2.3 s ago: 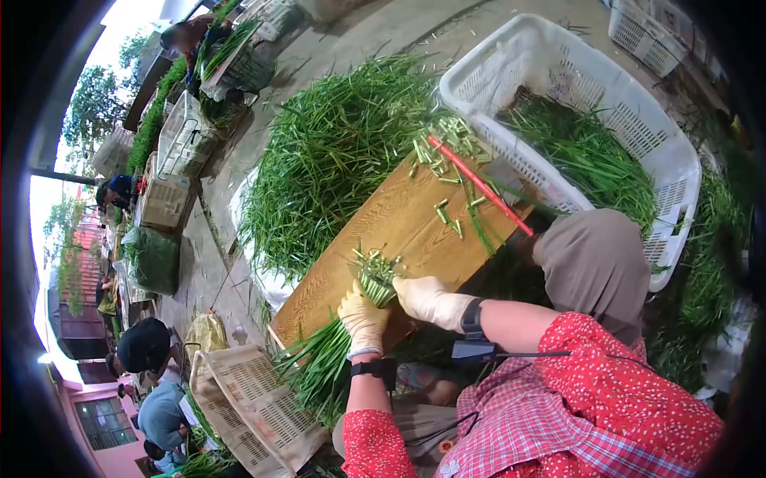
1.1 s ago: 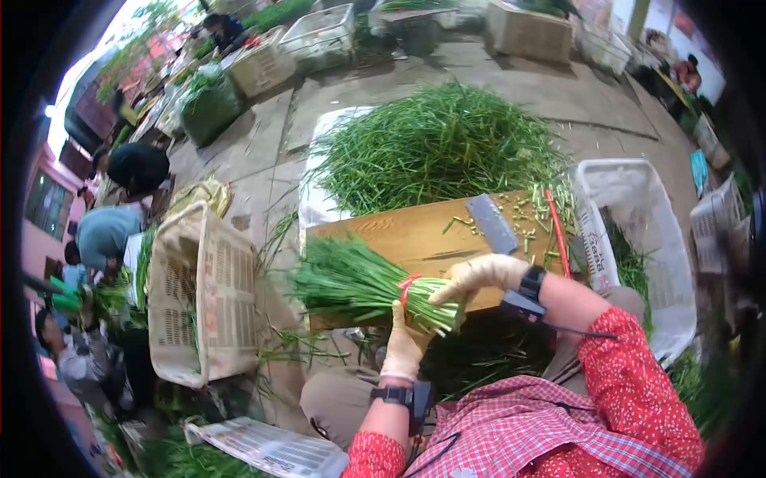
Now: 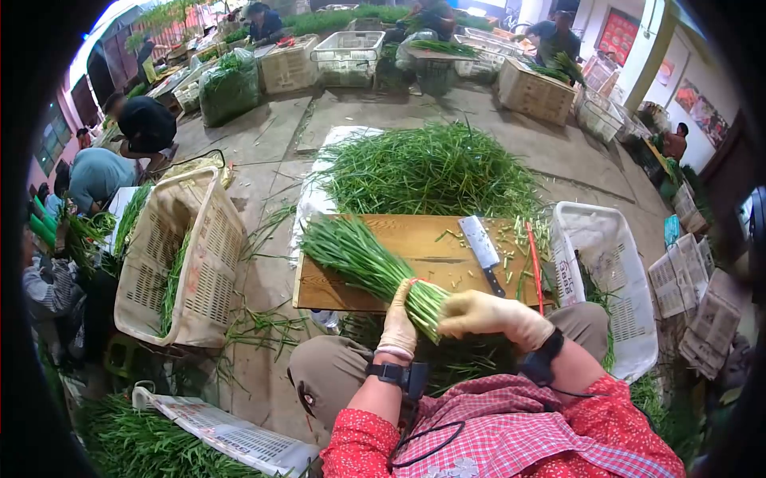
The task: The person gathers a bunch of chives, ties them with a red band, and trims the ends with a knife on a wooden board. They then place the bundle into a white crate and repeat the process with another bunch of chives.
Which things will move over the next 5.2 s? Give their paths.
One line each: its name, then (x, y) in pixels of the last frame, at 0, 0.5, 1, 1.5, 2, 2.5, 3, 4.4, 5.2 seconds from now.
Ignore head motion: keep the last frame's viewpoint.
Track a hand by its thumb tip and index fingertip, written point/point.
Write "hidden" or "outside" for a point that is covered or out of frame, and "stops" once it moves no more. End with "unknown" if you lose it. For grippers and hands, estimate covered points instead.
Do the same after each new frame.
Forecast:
chive bundle with red band: (373, 270) (381, 268) (383, 264) (389, 263) (389, 260) (388, 262) (388, 261) (376, 255) (378, 252)
left hand: (405, 281)/(419, 282) (393, 275)/(416, 274) (392, 274)/(418, 272) (390, 271)/(422, 269) (385, 269)/(417, 265) (384, 273)/(415, 269) (388, 271)/(417, 266) (369, 271)/(402, 258) (368, 268)/(404, 254)
right hand: (442, 330)/(441, 329) (467, 296)/(464, 282) (453, 302)/(456, 299) (463, 279)/(463, 265) (524, 255)/(524, 254) (478, 279)/(480, 266) (480, 252)/(486, 253) (433, 318)/(428, 310) (572, 164)/(576, 159)

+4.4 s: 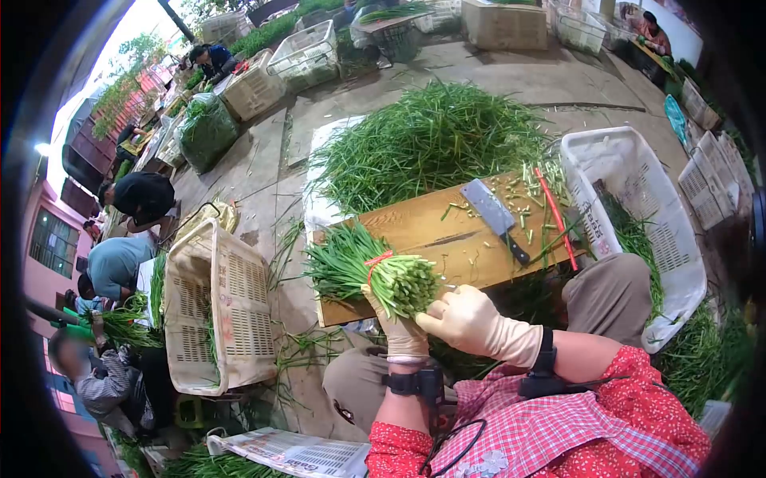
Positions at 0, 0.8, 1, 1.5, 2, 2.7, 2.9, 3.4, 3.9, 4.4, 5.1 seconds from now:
chive bundle with red band: (366, 269) (365, 267) (367, 265) (365, 265) (367, 265) (369, 267) (369, 266) (372, 271) (385, 269) (380, 268) (273, 333)
left hand: (363, 288)/(396, 262) (360, 287)/(395, 259) (361, 287)/(396, 259) (359, 288)/(394, 260) (367, 283)/(397, 257) (373, 283)/(408, 258) (374, 284)/(406, 260) (381, 283)/(411, 261) (409, 281)/(425, 274) (410, 285)/(424, 283) (317, 364)/(333, 333)
right hand: (434, 326)/(427, 320) (553, 100)/(557, 92) (464, 267)/(467, 245) (472, 300)/(475, 308) (431, 313)/(427, 304) (435, 306)/(436, 301) (436, 306)/(440, 300) (511, 236)/(508, 233) (540, 70)/(542, 38) (433, 297)/(426, 286) (460, 294)/(454, 286)

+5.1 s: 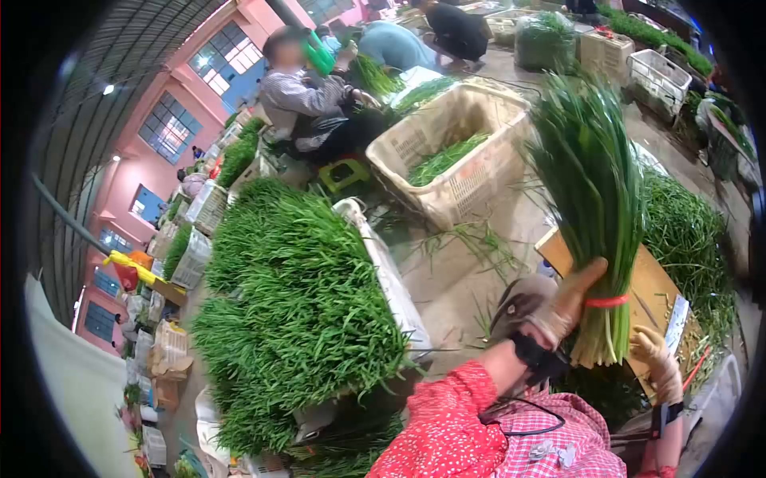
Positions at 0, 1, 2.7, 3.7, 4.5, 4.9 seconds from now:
chive bundle with red band: (595, 215) (372, 460) hidden hidden hidden hidden
left hand: (601, 259)/(614, 258) outside/(353, 466) (604, 413)/(620, 401) (598, 403)/(603, 393) (592, 399)/(595, 390) (626, 406)/(630, 397)
right hand: (643, 335)/(636, 329) (608, 385)/(611, 374) unknown

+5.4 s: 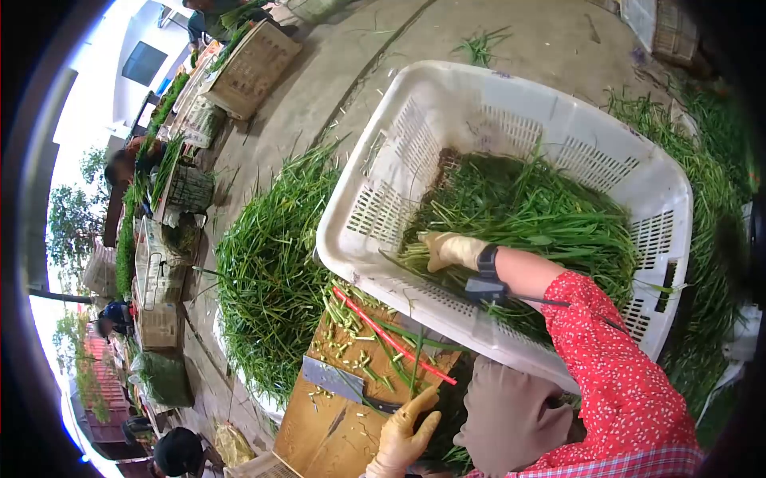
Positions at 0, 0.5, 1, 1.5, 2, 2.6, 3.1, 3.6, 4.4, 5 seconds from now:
loose bunch of chives: (503, 241) (499, 248) (493, 266) (505, 264) (519, 270) (508, 278) (520, 271) (569, 273) (684, 142) hidden
left hand: (435, 416)/(429, 392) (433, 391)/(428, 366) (428, 321)/(396, 288) (412, 265)/(436, 242) (424, 261)/(460, 245) (422, 263)/(451, 243) (458, 274)/(469, 244) (507, 306)/(499, 256) (506, 325)/(508, 284) unknown
right hand: (429, 269)/(420, 244) (436, 278)/(426, 259) (474, 270)/(445, 238) (483, 301)/(458, 261) (483, 210)/(462, 187) (489, 295)/(444, 229) (478, 321)/(458, 241) (561, 293)/(555, 211) unknown

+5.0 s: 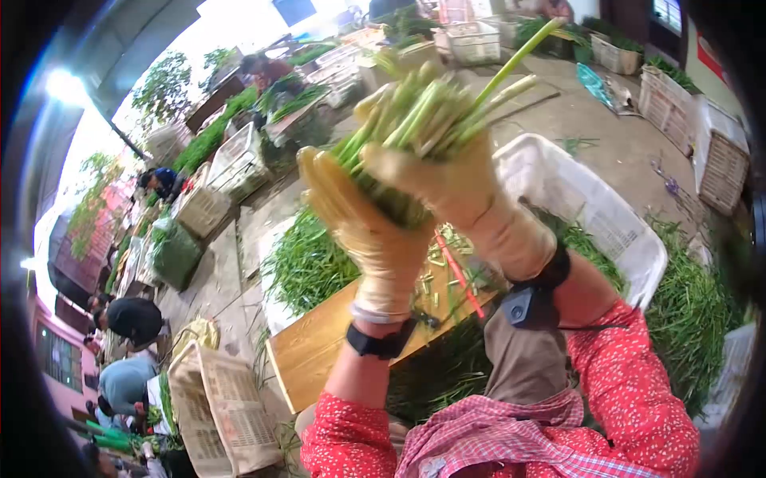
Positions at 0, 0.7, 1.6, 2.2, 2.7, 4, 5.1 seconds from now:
cleaver with black handle: (425, 318) (425, 318) (425, 318) (401, 279) (393, 304) (394, 316) (381, 330)
loose bunch of chives: (407, 149) (317, 365) (316, 362) (323, 365) (325, 368) (327, 371) (334, 374)
left hand: (435, 199)/(331, 157) (365, 365)/(339, 327) (369, 359)/(344, 321) (368, 351)/(350, 331) (375, 347)/(345, 322) (382, 360)/(345, 325) (377, 355)/(355, 334)
right hand: (373, 162)/(380, 79) (367, 329)/(361, 329) (372, 327)/(379, 311) (403, 298)/(407, 282) (393, 328)/(395, 314) (402, 343)/(403, 332) (402, 349)/(407, 348)

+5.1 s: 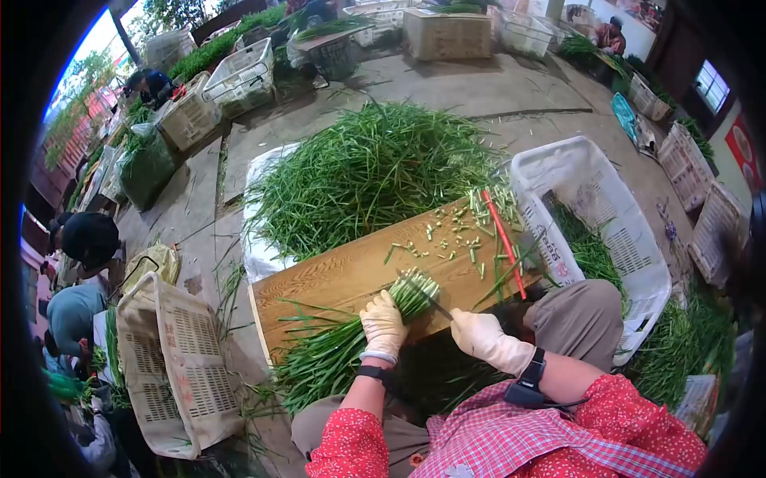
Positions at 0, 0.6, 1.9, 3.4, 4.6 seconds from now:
cleaver with black handle: (426, 296) (416, 285) (452, 229) (437, 231) hidden
loose bunch of chives: (347, 343) (347, 341) (366, 285) (363, 293) (427, 262)
left hand: (406, 325)/(384, 295) (407, 329)/(385, 292) (410, 334)/(423, 293) (341, 279)/(341, 274) (469, 335)/(412, 286)
right hand: (454, 324)/(459, 323) (437, 314)/(440, 310) (453, 263)/(461, 252) (329, 262)/(341, 274) (410, 304)/(407, 279)

